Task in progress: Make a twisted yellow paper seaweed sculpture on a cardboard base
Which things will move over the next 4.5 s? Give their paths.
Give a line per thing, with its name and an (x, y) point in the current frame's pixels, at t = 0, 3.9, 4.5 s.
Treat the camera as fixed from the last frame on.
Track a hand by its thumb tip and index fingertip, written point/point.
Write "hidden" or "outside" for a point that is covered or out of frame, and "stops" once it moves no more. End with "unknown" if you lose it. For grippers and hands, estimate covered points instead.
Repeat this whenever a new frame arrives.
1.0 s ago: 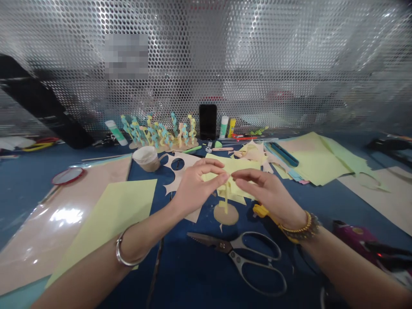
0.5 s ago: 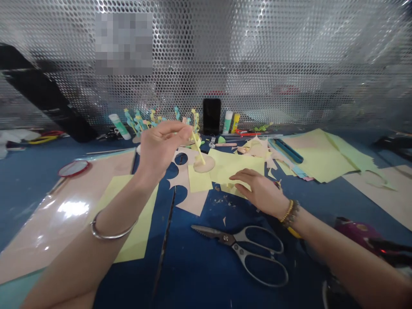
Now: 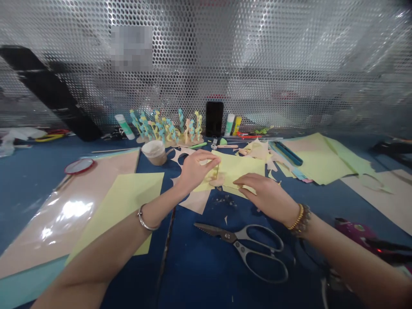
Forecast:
twisted yellow paper sculpture on round cardboard base: (216, 173) (202, 168) (202, 168)
left hand: (219, 159)/(220, 159) (226, 201)/(225, 195) (227, 204)/(226, 197)

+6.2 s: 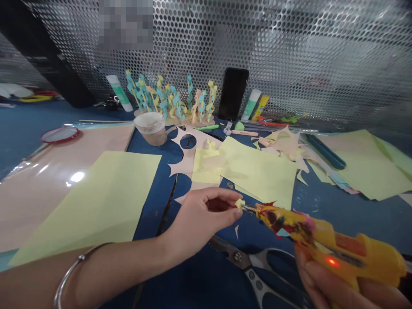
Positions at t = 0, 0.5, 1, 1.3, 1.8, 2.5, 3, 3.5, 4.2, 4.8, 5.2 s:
twisted yellow paper sculpture on round cardboard base: (212, 155) (212, 155) (212, 155) (212, 155) (212, 155) (231, 144) (235, 166) (235, 167) (262, 189) (268, 197) (280, 202)
small yellow paper star: (240, 204) (243, 205) (258, 212) (285, 248) (331, 228) (366, 228) (312, 166) (308, 179) (330, 173) (337, 176) (338, 175)
yellow hot glue gun: hidden (325, 215) (378, 253) (335, 229) stops
left hand: (244, 213)/(243, 201) (244, 213)/(243, 200) (261, 223)/(255, 202) (295, 272)/(260, 221) (211, 128)/(206, 137) (250, 112)/(239, 123) (240, 144)/(238, 146) (241, 149)/(238, 143) (289, 157)/(289, 149) (288, 162)/(298, 155) (303, 171)/(297, 162)

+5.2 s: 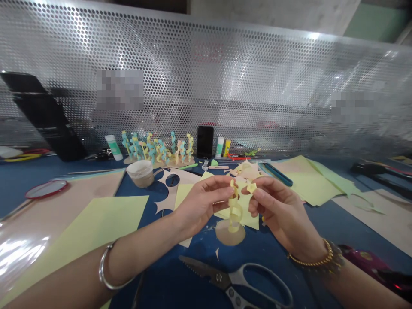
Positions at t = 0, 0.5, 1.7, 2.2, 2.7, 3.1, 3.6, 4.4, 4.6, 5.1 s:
twisted yellow paper sculpture on round cardboard base: (233, 211) (231, 214) (232, 221) (232, 221) (231, 220) (230, 220) (231, 208) (242, 207) (241, 207) (227, 208)
small yellow paper star: (251, 187) (251, 188) (247, 194) (247, 194) (245, 194) (244, 194) (244, 193) hidden hidden hidden
left hand: (236, 188)/(235, 184) (241, 195)/(241, 184) (246, 202)/(239, 195) (249, 206)/(239, 197) (248, 204)/(240, 197) (249, 205)/(240, 198) (242, 198)/(236, 190) (235, 200)/(249, 204) (235, 200)/(249, 205) (236, 190)/(228, 177)
right hand: (254, 190)/(254, 187) (253, 192)/(251, 185) (249, 201)/(252, 193) (249, 201)/(252, 196) (249, 201)/(250, 202) (249, 202)/(248, 203) (247, 201)/(247, 189) (246, 213)/(251, 207) (246, 213)/(250, 210) (245, 200)/(245, 186)

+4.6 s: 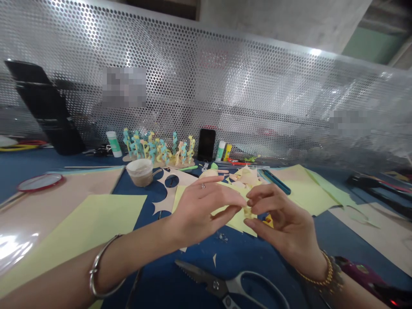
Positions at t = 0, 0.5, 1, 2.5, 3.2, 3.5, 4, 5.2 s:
twisted yellow paper sculpture on round cardboard base: (245, 212) (230, 212) (231, 210) (233, 214) (235, 209) (238, 206) (235, 199) (233, 196)
small yellow paper star: hidden hidden (233, 180) (231, 183) (235, 180) (243, 176) (233, 169) (232, 164)
left hand: (238, 205)/(252, 211) (239, 194)/(231, 181) (233, 189)/(224, 178) (233, 187)/(227, 189) (233, 186)/(234, 180) (240, 201)/(242, 196) (235, 193)/(236, 192) (235, 193)/(232, 187)
right hand: (248, 219)/(252, 216) (247, 205)/(247, 191) (228, 229)/(226, 219) (231, 219)/(232, 226) (232, 217)/(233, 222) (233, 215)/(228, 214) (248, 198)/(243, 196) (238, 205)/(234, 206)

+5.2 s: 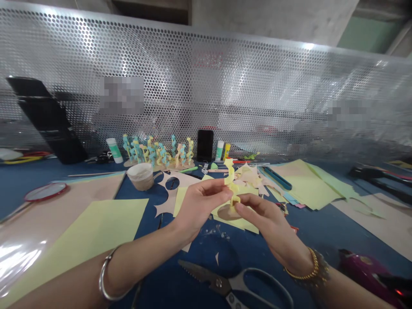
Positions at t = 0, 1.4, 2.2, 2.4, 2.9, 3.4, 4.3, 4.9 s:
twisted yellow paper sculpture on round cardboard base: (231, 194) (220, 205) (214, 206) (214, 207) (213, 203) (214, 202) (215, 199) (214, 202)
small yellow paper star: (229, 163) (222, 179) (218, 182) (218, 183) (215, 179) (216, 177) (217, 175) (215, 178)
left hand: (232, 191)/(229, 186) (221, 202)/(216, 184) (214, 203)/(213, 185) (215, 203)/(213, 185) (213, 199)/(209, 183) (215, 201)/(212, 186) (218, 208)/(212, 186) (215, 202)/(212, 186)
right hand: (236, 203)/(233, 205) (222, 201)/(221, 198) (213, 191)/(213, 191) (212, 191)/(215, 188) (212, 196)/(214, 198) (214, 195)/(215, 197) (214, 192)/(215, 195) (213, 196)/(214, 197)

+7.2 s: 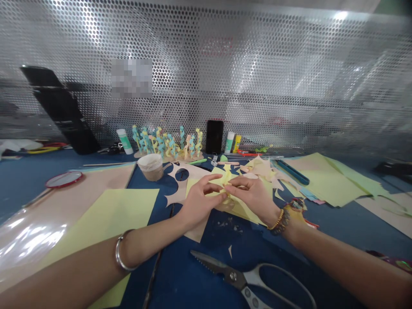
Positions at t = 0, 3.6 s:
twisted yellow paper sculpture on round cardboard base: (226, 191) (223, 232)
left hand: (227, 194)/(222, 177) (209, 125)/(211, 121)
right hand: (226, 187)/(226, 190) (218, 137)/(216, 137)

